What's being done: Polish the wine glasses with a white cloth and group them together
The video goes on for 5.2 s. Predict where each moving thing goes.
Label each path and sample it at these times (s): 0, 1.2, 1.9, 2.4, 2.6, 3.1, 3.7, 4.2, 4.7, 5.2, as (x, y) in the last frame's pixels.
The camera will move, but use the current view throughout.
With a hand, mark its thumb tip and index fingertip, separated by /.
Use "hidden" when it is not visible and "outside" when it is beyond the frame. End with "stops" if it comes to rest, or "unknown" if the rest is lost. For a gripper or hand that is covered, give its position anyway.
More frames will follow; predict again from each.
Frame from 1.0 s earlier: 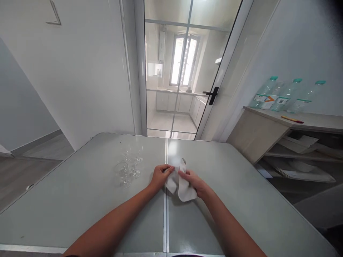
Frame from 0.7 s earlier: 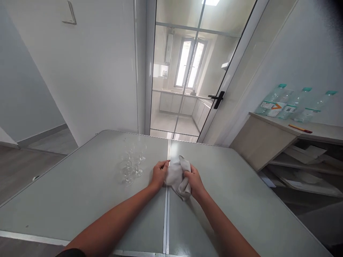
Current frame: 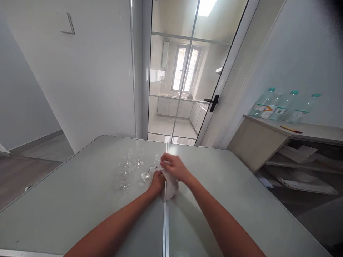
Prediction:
white cloth: (170, 184) hidden (180, 181) (180, 179) (178, 177) (181, 185) (180, 183) (184, 175) (183, 167) (181, 172)
clear wine glass: (154, 166) (176, 177) (176, 182) (176, 181) (175, 181) (174, 190) (176, 185) (178, 182) (176, 177) (178, 180)

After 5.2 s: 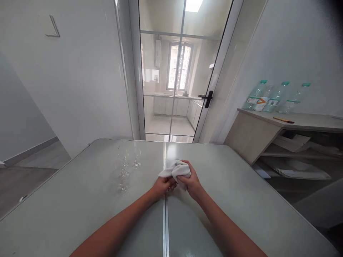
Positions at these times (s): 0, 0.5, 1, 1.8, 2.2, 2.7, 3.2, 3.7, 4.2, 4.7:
white cloth: (177, 170) (183, 178) (176, 171) (179, 185) (179, 167) (166, 171) (170, 178) (174, 174) (174, 186) (174, 168)
clear wine glass: (176, 178) (179, 183) (180, 179) (176, 186) (176, 172) (166, 173) (168, 168) (169, 169) (170, 173) (169, 169)
left hand: (176, 178)/(173, 185) (179, 189)/(175, 194) (177, 179)/(174, 188) (173, 195)/(171, 191) (174, 175)/(175, 182) (168, 170)/(169, 172) (164, 169)/(174, 164) (167, 169)/(169, 165) (164, 169)/(171, 166) (164, 167)/(168, 162)
right hand: (178, 178)/(179, 165) (183, 174)/(181, 174) (182, 166)/(178, 165) (189, 167)/(182, 177) (187, 166)/(175, 165) (169, 184)/(162, 172) (174, 172)/(170, 175) (173, 175)/(174, 175) (173, 179)/(172, 179) (174, 178)/(173, 178)

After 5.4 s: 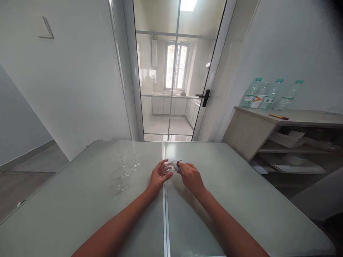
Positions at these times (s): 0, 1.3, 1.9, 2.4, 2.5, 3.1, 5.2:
white cloth: (177, 167) (188, 166) (185, 167) (184, 184) (185, 190) (194, 180) (145, 183)
clear wine glass: (170, 167) (173, 170) (172, 170) (171, 172) (171, 172) (199, 162) (200, 162)
left hand: (172, 174)/(168, 162) (175, 178)/(169, 165) (174, 176)/(169, 164) (173, 174)/(168, 163) (176, 178)/(171, 165) (170, 169)/(171, 173) unknown
right hand: (179, 172)/(176, 168) (186, 167)/(187, 161) (185, 168)/(184, 164) (180, 174)/(178, 169) (179, 176)/(178, 175) (196, 166)/(196, 169) (124, 171)/(122, 161)

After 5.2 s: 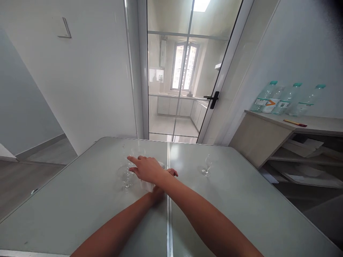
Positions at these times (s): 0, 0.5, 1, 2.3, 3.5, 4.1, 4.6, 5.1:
white cloth: (150, 181) (149, 179) (177, 184) (181, 194) (187, 170) (186, 179) stops
clear wine glass: (125, 178) (123, 178) (155, 172) (164, 169) (177, 175) (180, 180) (180, 184) (180, 183)
right hand: (130, 168)/(129, 158) (130, 176)/(125, 173) (164, 164)/(162, 165) (183, 180)/(181, 181) (190, 180)/(187, 175) (182, 184)/(181, 163) (189, 183)/(178, 175) (186, 177)/(177, 173)

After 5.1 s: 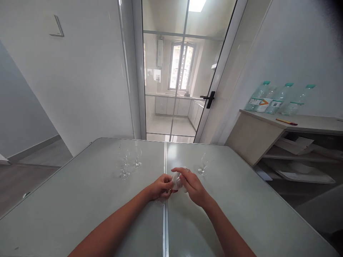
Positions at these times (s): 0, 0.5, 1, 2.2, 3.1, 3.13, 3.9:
white cloth: (179, 181) (177, 176) (180, 176) (182, 172) (184, 179) (184, 180) (185, 184)
clear wine glass: (175, 183) (174, 180) (177, 179) (176, 181) (181, 178) (180, 176) (178, 181)
left hand: (173, 185)/(175, 190) (180, 188)/(178, 182) (181, 188)/(176, 187) (177, 180)/(179, 184) (178, 184)/(176, 187) (178, 182)/(176, 185) (177, 186)/(175, 191)
right hand: (181, 177)/(172, 174) (181, 172)/(174, 171) (184, 170)/(179, 170) (189, 166)/(178, 166) (190, 167)/(183, 171) (191, 167)/(182, 171) (179, 175)/(178, 177)

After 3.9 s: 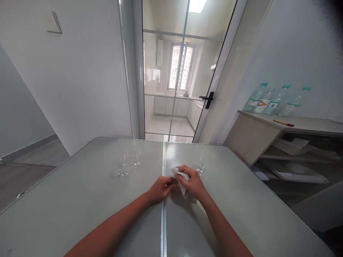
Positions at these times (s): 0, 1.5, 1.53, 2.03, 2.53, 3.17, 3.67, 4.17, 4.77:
white cloth: (183, 184) (177, 179) (177, 181) (172, 187) (173, 193) (172, 195) (173, 198) (172, 195) (171, 192)
clear wine glass: (177, 181) (176, 171) (175, 171) (169, 169) (172, 173) (169, 174) (170, 175) (168, 174) (167, 172)
left hand: (175, 186)/(174, 191) (173, 175)/(173, 183) (173, 174)/(173, 182) (171, 176)/(172, 183) (168, 168)/(167, 163) (164, 168)/(170, 164) (165, 171)/(171, 165) (163, 168)/(169, 164) (162, 169)/(166, 161)
right hand: (178, 175)/(177, 176) (185, 167)/(175, 170) (184, 167)/(175, 169) (171, 180)/(169, 177) (173, 176)/(170, 180) (169, 180)/(168, 184) (169, 183)/(168, 185) unknown

